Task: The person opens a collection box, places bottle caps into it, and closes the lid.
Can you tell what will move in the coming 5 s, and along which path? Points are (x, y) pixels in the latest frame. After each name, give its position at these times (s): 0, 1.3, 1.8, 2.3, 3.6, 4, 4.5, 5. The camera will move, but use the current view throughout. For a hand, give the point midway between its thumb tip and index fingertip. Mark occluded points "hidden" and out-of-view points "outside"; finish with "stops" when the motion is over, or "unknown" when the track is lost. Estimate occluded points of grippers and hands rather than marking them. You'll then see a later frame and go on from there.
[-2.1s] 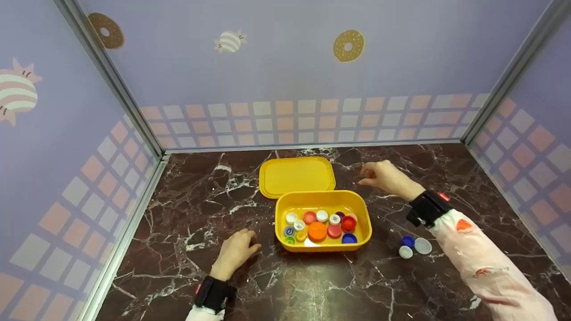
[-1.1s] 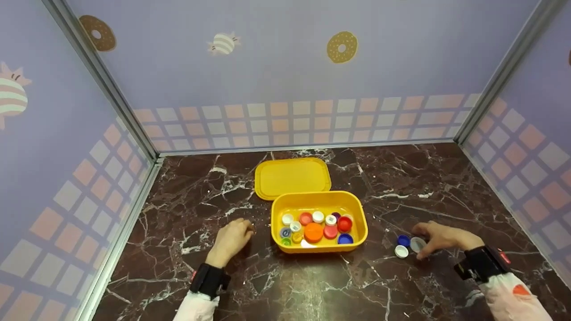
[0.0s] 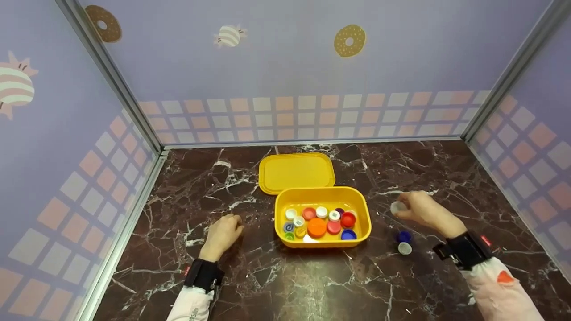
translucent bottle cap: (398, 208) (334, 225) (335, 230) (332, 236) stops
small blue bottle cap: (405, 237) hidden hidden hidden (409, 240) (407, 236) (404, 231) (401, 226)
left hand: (239, 223) (242, 228) (242, 229) (242, 230) (247, 230) stops
right hand: (394, 207) (329, 221) (330, 226) (329, 218) (400, 229) (399, 231) (400, 229) (397, 222)

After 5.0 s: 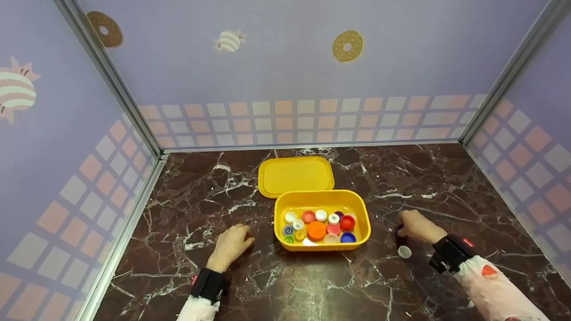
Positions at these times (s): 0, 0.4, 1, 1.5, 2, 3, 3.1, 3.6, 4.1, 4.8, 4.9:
small blue bottle cap: (401, 229) (394, 210) (360, 197) (333, 216) (326, 224) (330, 228) stops
small white bottle cap: (404, 252) (404, 252) (404, 252) (404, 252) (404, 252) (404, 252) (404, 252) (404, 252) (403, 252) (393, 211) (391, 203)
left hand: (248, 234) (247, 234) (249, 235) (249, 233) (248, 222) (242, 221) (242, 221) (242, 223) stops
right hand: (396, 225) (389, 208) (353, 197) (327, 214) (320, 224) (398, 229) (396, 231) (391, 247) (393, 248) (386, 209) (384, 201)

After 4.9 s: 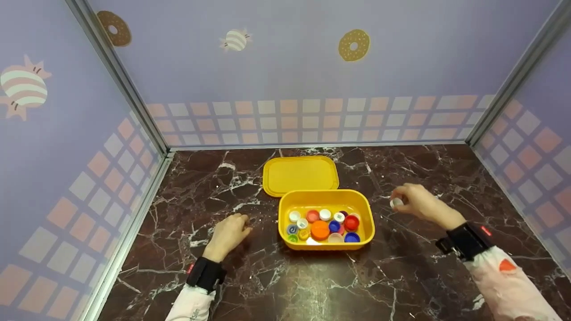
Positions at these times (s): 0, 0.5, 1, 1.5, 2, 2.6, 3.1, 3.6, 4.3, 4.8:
small white bottle cap: (396, 203) (363, 187) (326, 212) (323, 229) (323, 229) (321, 226) (314, 219) (319, 222) stops
yellow plastic box: (326, 220) (326, 220) (326, 220) (326, 220) (326, 220) (326, 218) (318, 211) (323, 212) stops
left hand: (245, 224) (245, 224) (245, 225) (250, 224) (271, 210) (281, 209) (272, 202) (275, 215) (272, 209) (273, 208)
right hand: (389, 201) (355, 185) (320, 208) (316, 216) (357, 191) (363, 218) (358, 214) (363, 207) (361, 215) (365, 215)

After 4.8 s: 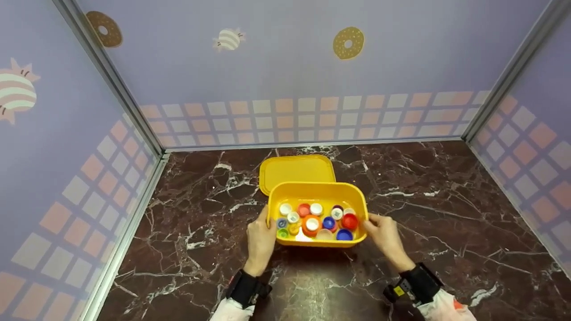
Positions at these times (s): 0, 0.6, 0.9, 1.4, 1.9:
translucent bottle cap: (325, 235) (331, 238) (337, 239) stops
small blue bottle cap: (328, 223) (335, 225) (340, 226) stops
small white bottle cap: (312, 224) (319, 226) (324, 227) (325, 232) (325, 232)
yellow plastic box: (318, 215) (323, 216) (329, 218) (331, 223) (331, 223)
left hand: (270, 209) (274, 212) (281, 214) (285, 219) (284, 218)

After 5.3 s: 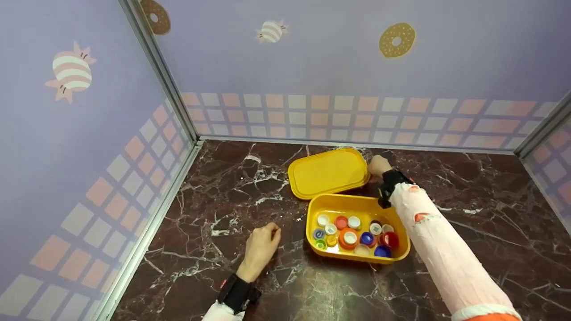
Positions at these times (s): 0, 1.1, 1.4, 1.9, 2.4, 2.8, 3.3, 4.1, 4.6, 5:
yellow plastic lid: (328, 173) (381, 153) (376, 167) (351, 159) (352, 154) (360, 144) (360, 144) (363, 172) (367, 174) (365, 194)
left hand: (277, 226) (291, 202) (323, 173) (402, 150) (393, 146) (379, 138) (354, 132) (328, 151) (323, 171) (318, 196)
right hand: (366, 169) (419, 163) (416, 172) (393, 170) (382, 170) (377, 166) (390, 169) (394, 164) (406, 168) (403, 180)

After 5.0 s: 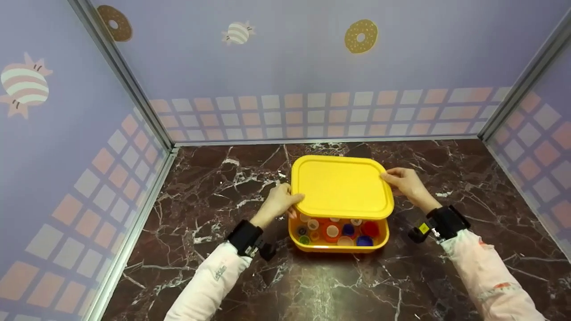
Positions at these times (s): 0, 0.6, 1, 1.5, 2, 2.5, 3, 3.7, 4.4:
yellow plastic lid: (342, 187) (339, 208) (338, 215) (339, 217) (339, 216) (339, 218) (339, 217) (338, 218) hidden
left hand: (297, 193) (291, 215) (290, 221) (291, 223) (272, 213) (268, 216) (272, 212) (283, 205) unknown
right hand: (378, 171) (375, 190) (377, 198) (377, 200) (377, 199) (376, 201) stops

